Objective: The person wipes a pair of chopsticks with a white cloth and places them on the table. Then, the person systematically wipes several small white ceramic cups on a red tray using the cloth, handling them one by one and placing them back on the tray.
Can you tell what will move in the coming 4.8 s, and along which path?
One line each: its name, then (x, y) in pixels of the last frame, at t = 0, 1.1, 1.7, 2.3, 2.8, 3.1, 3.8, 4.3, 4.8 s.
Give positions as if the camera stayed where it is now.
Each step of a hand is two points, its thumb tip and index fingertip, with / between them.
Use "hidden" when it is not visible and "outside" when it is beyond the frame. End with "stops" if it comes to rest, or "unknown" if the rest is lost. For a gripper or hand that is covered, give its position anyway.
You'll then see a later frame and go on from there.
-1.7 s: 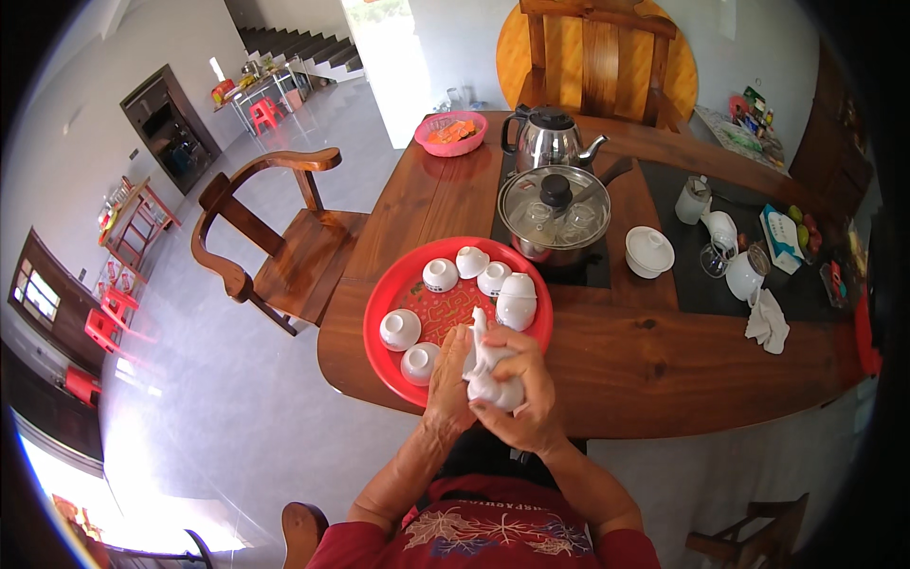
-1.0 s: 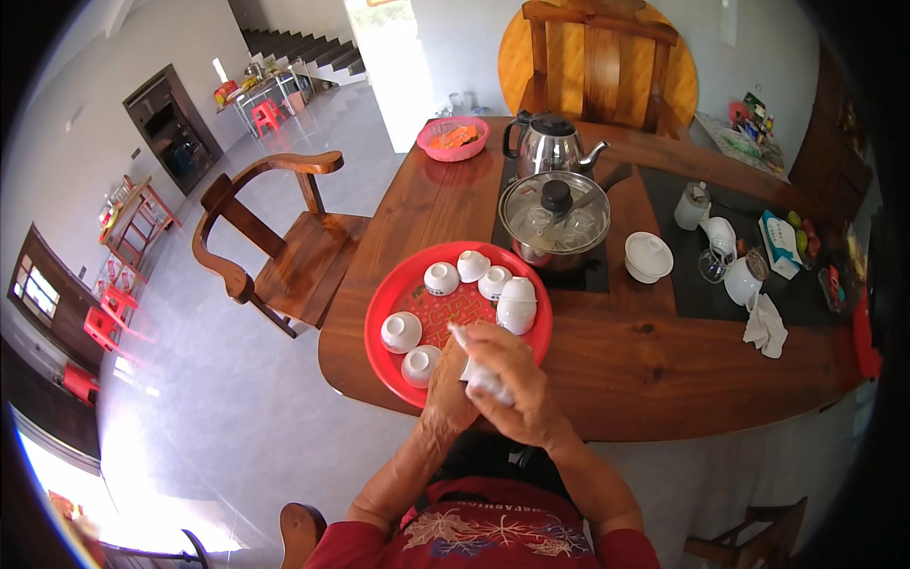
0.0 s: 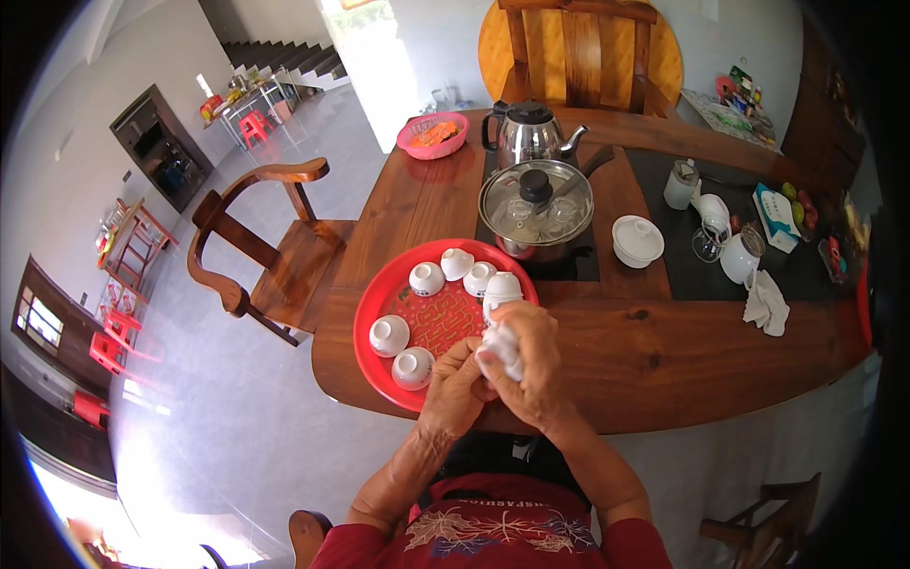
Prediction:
white cloth: (502, 346) (530, 356) (550, 360) (556, 362) (553, 365) (562, 354) (529, 364) (536, 363) (521, 376)
small white ceramic cup: hidden (468, 359) (457, 372) stops
small white ceramic cup: (503, 287) (503, 287) (503, 287) (502, 286) (485, 266) (493, 314) (503, 356) (511, 360) (499, 367)
left hand: (480, 348)/(491, 348) (486, 385)/(468, 329) (470, 392)/(457, 354) (512, 305)/(493, 267) (484, 265)/(479, 255) (460, 300)/(485, 292) (503, 363)/(510, 336) (513, 378)/(514, 332) (510, 368)/(510, 348)
right hand: (483, 351)/(502, 317) (521, 346)/(524, 328) (545, 347)/(547, 333) (551, 349)/(552, 338) (547, 355)/(549, 339) (562, 350)/(569, 318) (507, 364)/(519, 325) (506, 365)/(526, 330) (508, 363)/(516, 341)

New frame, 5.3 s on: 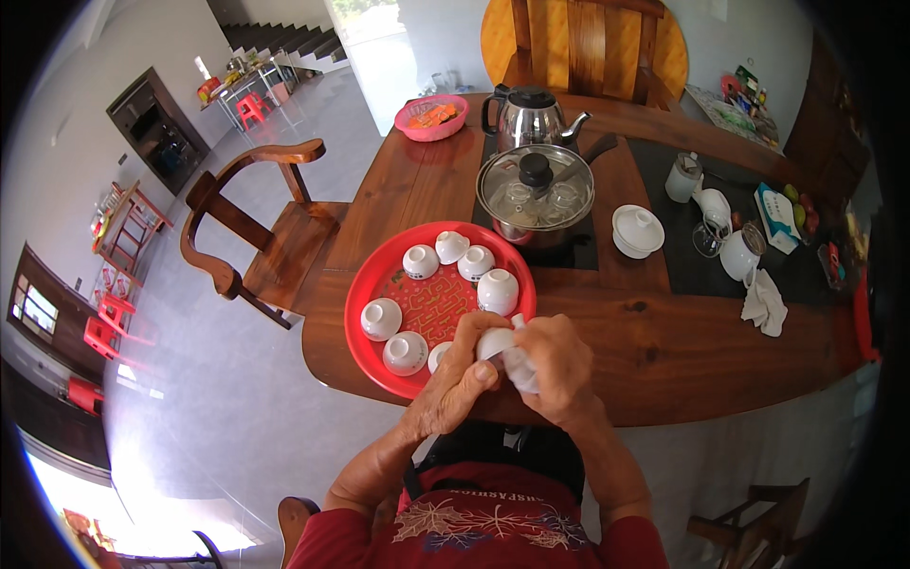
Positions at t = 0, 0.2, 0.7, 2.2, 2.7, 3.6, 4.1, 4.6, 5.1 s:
white cloth: (522, 367) (524, 366) (506, 372) (551, 311) (534, 314) (512, 327) (514, 347) (498, 336) (548, 335)
small white ceramic cup: (495, 347) (491, 350) (480, 325) (517, 345) (510, 344) (493, 342) (483, 316) (491, 326) (500, 337)
left hand: (501, 367)/(501, 332) (507, 358)/(496, 328) (455, 324)/(475, 306) (496, 336)/(508, 330) (507, 351)/(521, 349) (484, 354)/(503, 339) (464, 328)/(488, 312) (481, 336)/(505, 323) (468, 334)/(496, 320)
right hand: (509, 355)/(521, 331) (503, 354)/(515, 331) (493, 370)/(507, 340) (539, 294)/(543, 283) (517, 315)/(534, 278) (503, 339)/(506, 289) (501, 347)/(507, 318) (495, 339)/(487, 306) (534, 339)/(546, 298)

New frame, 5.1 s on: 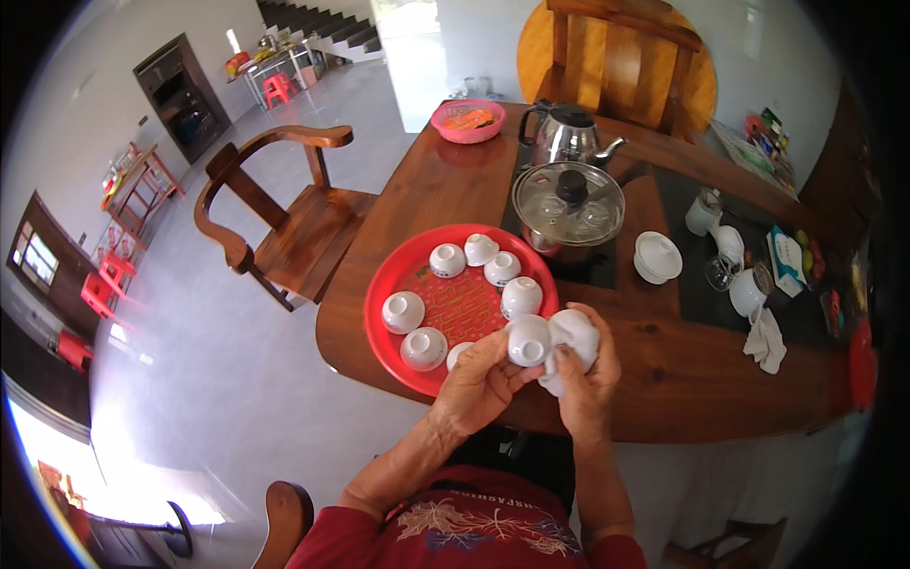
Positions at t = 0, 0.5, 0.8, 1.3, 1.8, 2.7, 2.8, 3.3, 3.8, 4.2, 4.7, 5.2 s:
white cloth: (572, 346) (570, 357) (565, 352) (571, 358) (567, 363) (566, 363) (566, 363) (586, 357) (583, 354) (592, 360) (577, 356) (541, 379)
small white ceramic cup: (528, 341) (527, 359) (448, 334) (466, 355) stops
small white ceramic cup: (522, 294) (522, 294) (522, 294) (522, 294) (522, 294) (523, 297) (521, 296) (521, 328) (544, 371) (552, 386) (550, 387) (544, 374)
left hand: (495, 335)/(523, 325) (540, 383)/(535, 328) (464, 356)/(448, 312) (466, 368)/(457, 329) (479, 380)/(471, 333) (525, 317)/(525, 280) (523, 316)/(524, 276) (528, 359)/(517, 302) (550, 397)/(546, 346) (536, 394)/(547, 375) (547, 409)/(551, 386) (546, 418)/(551, 404)
right hand: (558, 348)/(574, 310) (555, 358)/(567, 319) (556, 363)/(563, 326) (568, 365)/(573, 335) (564, 368)/(570, 338) (560, 375)/(569, 341) (559, 375)/(569, 341) (568, 369)/(589, 325) (565, 350)/(574, 319) (575, 357)/(582, 327) (553, 363)/(564, 326) (526, 384)/(536, 348)

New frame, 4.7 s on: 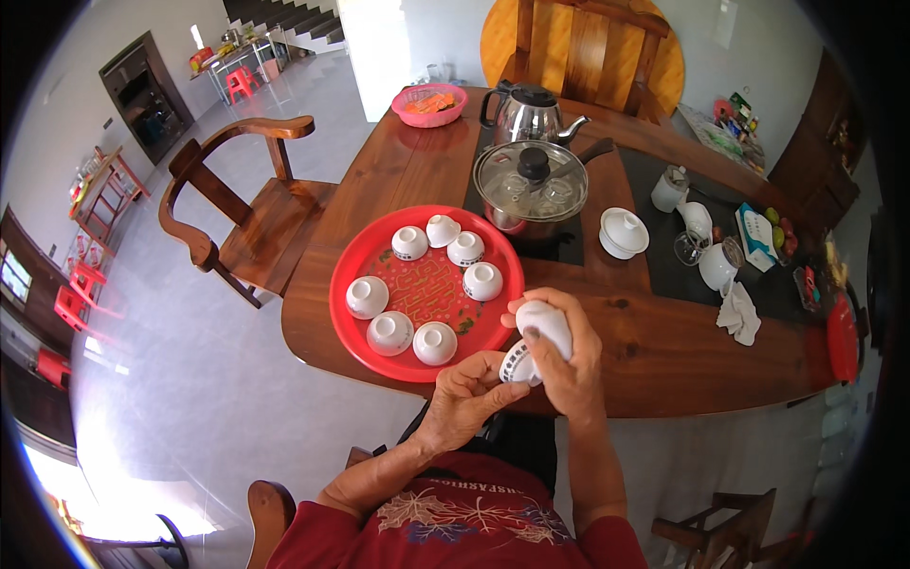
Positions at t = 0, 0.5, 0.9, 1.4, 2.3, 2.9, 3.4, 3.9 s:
white cloth: (545, 331) (508, 356) (529, 362) (548, 344) (527, 366) (512, 351) (494, 355) (504, 355)
small white ceramic cup: (519, 364) (512, 351) (506, 341) (510, 348) (494, 346) (478, 342) (473, 351) (470, 362)
left hand: (518, 387)/(521, 364) (518, 397)/(522, 382) (492, 356)/(503, 353) (485, 357)/(493, 365) (496, 360)/(494, 315) (480, 343)/(490, 314) (452, 340)/(488, 319) (441, 342)/(482, 321)
right hand: (520, 339)/(528, 302) (494, 363)/(501, 324) (500, 367)/(523, 331) (526, 344)/(544, 303) (510, 369)/(529, 330) (498, 368)/(500, 328) (483, 358)/(490, 331) (491, 367)/(498, 332)

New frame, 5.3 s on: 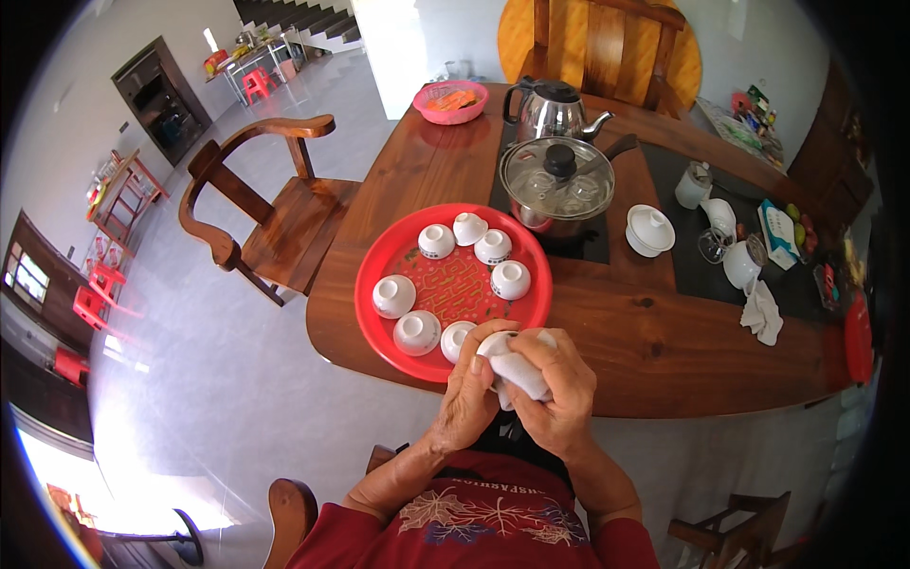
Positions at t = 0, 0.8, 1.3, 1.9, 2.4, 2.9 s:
white cloth: (519, 370) (526, 401) (556, 355) stops
small white ceramic cup: (496, 349) (481, 348) (498, 304) (501, 318) stops
left hand: (477, 356)/(511, 321) (483, 353)/(492, 316) (513, 326)/(501, 279) (509, 332)/(506, 298) (512, 297)/(510, 259) (509, 292)/(503, 261)
right hand: (506, 374)/(516, 343) (522, 405)/(517, 373) (553, 360)/(557, 337) (549, 366)/(555, 339) stops

